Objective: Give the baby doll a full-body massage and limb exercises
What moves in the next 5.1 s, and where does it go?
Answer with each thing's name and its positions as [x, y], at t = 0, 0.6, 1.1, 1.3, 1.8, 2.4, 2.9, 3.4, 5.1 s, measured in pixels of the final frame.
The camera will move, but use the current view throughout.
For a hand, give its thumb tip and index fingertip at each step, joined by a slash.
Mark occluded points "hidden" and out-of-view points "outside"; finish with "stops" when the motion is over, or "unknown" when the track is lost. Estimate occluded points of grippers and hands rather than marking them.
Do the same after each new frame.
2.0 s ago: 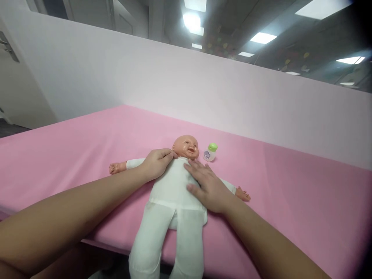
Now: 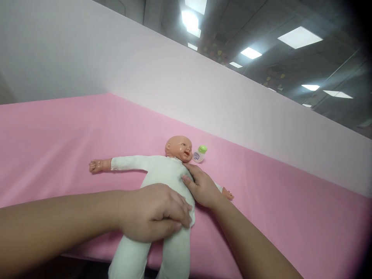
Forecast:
baby doll in white outfit: [166, 191] [166, 192] [164, 191] [168, 193] [167, 189] [167, 187] [167, 183] stops
left hand: [181, 222]/[198, 231] [167, 160]/[169, 166] [167, 161]/[168, 165] [167, 161]/[170, 165] [166, 162]/[163, 160] [167, 158]/[156, 160] [144, 147]/[146, 148] [145, 149]/[139, 146] [134, 147]/[131, 144]
right hand: [183, 175]/[180, 164] [184, 179]/[182, 166] [162, 241]/[151, 200] [179, 184]/[174, 168] [188, 172]/[187, 162] [195, 168]/[199, 168] [207, 168]/[207, 170] [210, 170]/[214, 172] [215, 174]/[218, 176]

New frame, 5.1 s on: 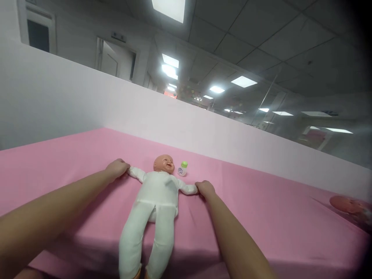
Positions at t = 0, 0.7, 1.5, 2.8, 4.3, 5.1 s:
right hand: [196, 183]/[199, 185] [200, 182]/[198, 181] [200, 182]/[202, 187] [203, 180]/[203, 185] [201, 187]/[199, 183] [201, 186]/[199, 183]

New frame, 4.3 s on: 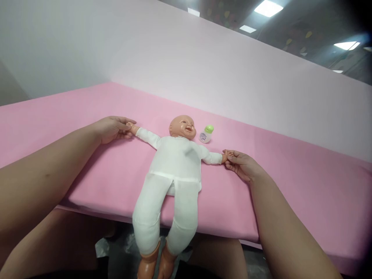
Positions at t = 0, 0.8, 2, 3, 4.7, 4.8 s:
left hand: [132, 129]/[136, 124] [132, 130]/[136, 125] [132, 129]/[135, 122] [129, 132]/[132, 125] [126, 127]/[126, 127] [126, 127]/[126, 127]

